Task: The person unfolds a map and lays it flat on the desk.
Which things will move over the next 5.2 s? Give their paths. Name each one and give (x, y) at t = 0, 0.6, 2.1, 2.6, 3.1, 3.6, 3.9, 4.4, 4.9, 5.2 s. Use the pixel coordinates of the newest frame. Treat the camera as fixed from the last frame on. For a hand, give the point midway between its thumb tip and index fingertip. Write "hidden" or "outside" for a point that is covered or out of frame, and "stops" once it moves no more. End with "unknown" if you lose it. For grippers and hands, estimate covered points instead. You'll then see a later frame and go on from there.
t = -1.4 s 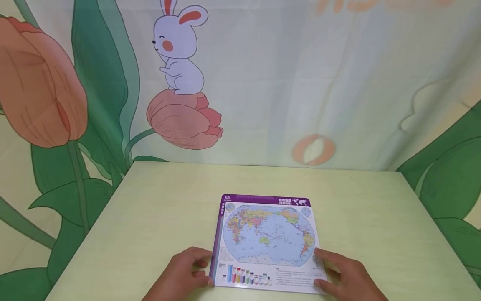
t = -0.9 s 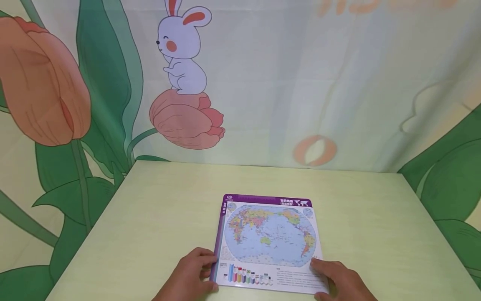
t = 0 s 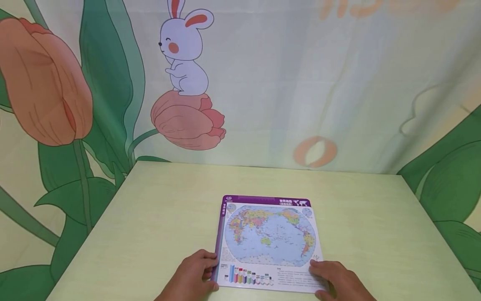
folding world map with purple border: (270, 241) (268, 240) (258, 232) (259, 233) (261, 233) (260, 233) (259, 233) (259, 233) stops
left hand: (222, 263) (222, 264) (233, 277) (223, 246) (212, 211) (214, 209) (215, 210) (215, 210) (214, 213) (214, 217)
right hand: (305, 270) (305, 269) (303, 236) (264, 260) (239, 275) unknown

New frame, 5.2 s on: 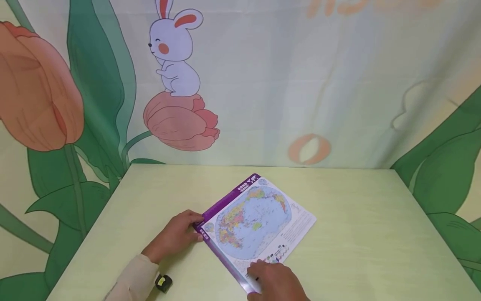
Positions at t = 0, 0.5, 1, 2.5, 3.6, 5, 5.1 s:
folding world map with purple border: (256, 227) (256, 222) (257, 219) stops
left hand: (207, 220) (210, 232) (217, 244) (216, 240) stops
right hand: (249, 277) (258, 267) (271, 255) (231, 245) (235, 244) (273, 247) (273, 246)

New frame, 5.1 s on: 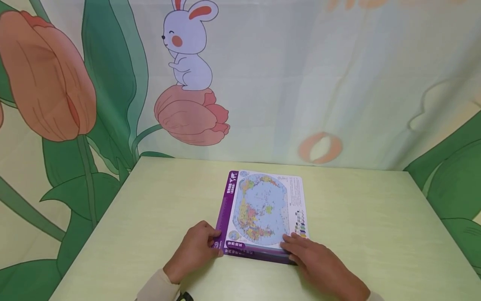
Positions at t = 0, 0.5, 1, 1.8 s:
folding world map with purple border: (263, 214) (261, 213) (257, 218) (271, 224)
left hand: (224, 235) (214, 235) (190, 241) (159, 249)
right hand: (283, 244) (295, 236) (322, 237) (372, 265)

